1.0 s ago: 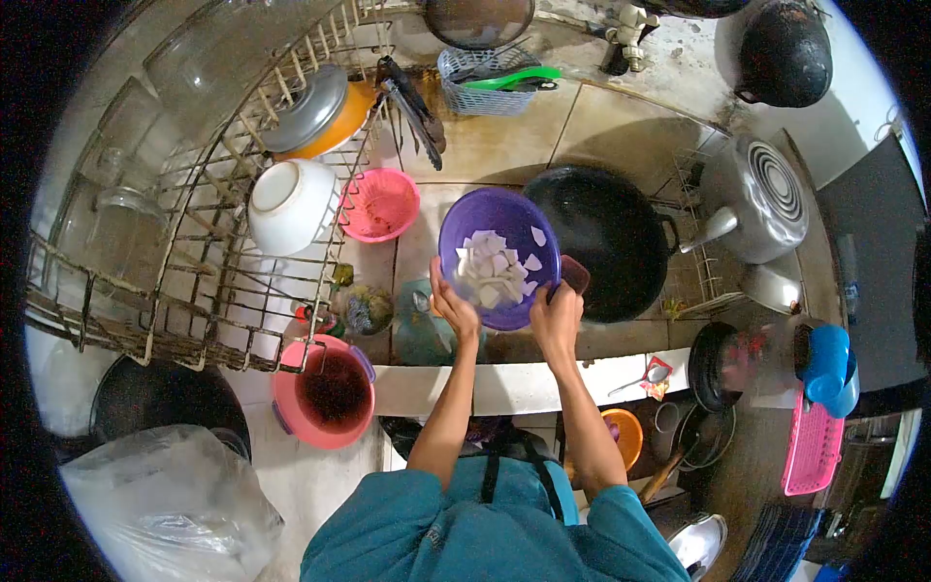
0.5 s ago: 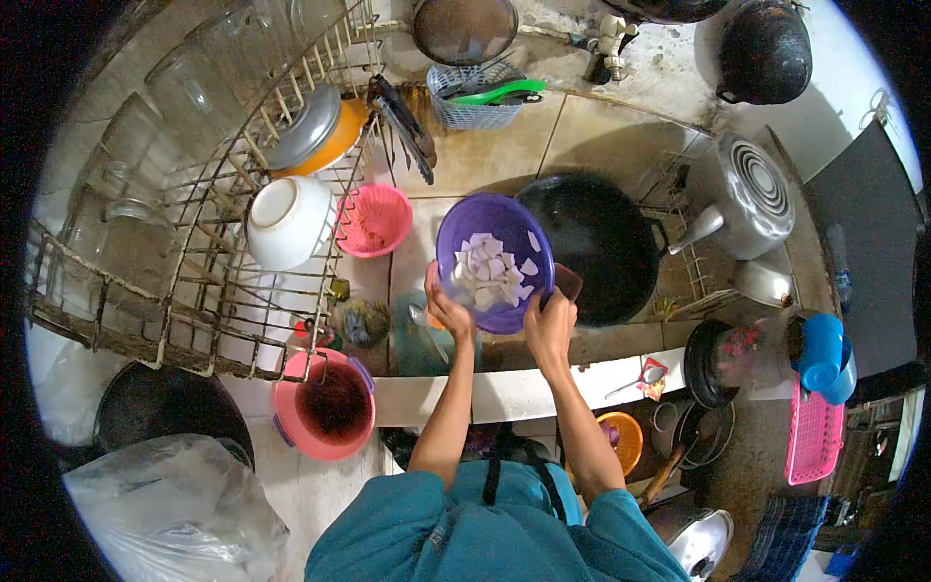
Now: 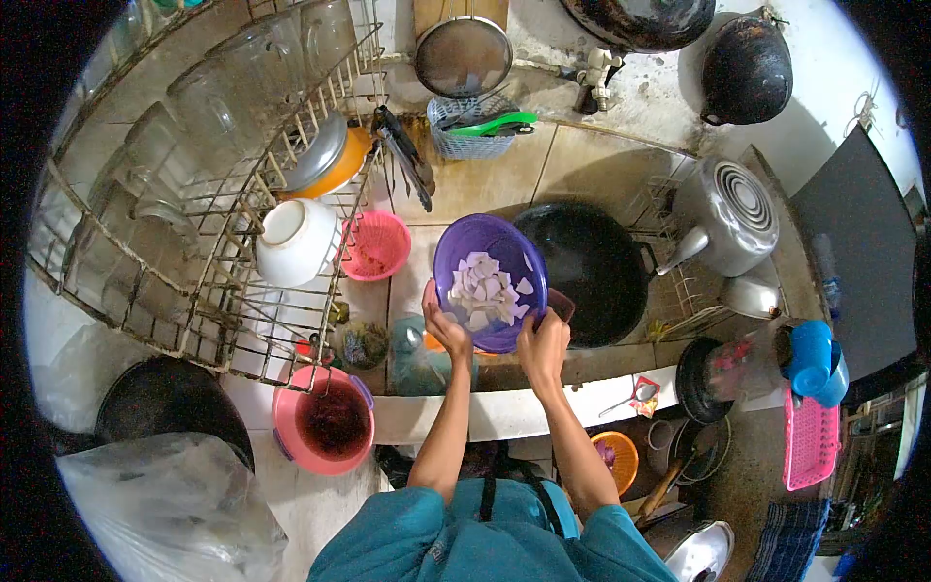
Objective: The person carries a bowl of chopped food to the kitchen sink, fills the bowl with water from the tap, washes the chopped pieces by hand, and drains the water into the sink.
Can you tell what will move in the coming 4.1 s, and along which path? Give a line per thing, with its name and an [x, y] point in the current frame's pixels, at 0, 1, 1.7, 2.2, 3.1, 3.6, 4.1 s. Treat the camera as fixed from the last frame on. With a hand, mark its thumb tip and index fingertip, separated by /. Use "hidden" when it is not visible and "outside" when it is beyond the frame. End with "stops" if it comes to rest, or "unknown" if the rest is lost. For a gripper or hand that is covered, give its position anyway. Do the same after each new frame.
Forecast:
purple plastic bowl of chopped food: [490, 282] [492, 281] [483, 288] [483, 291] [487, 304] [497, 279] [501, 276]
left hand: [432, 304]/[433, 282] [430, 297]/[432, 278] [426, 301]/[431, 279] [423, 304]/[429, 285] [432, 315]/[437, 292] [460, 286]/[449, 262] [475, 283]/[454, 263]
right hand: [534, 315]/[535, 322] [529, 318]/[535, 324] [513, 333]/[521, 337] [510, 343]/[519, 344] [515, 357]/[526, 354] [532, 337]/[541, 337] [535, 321]/[542, 326]

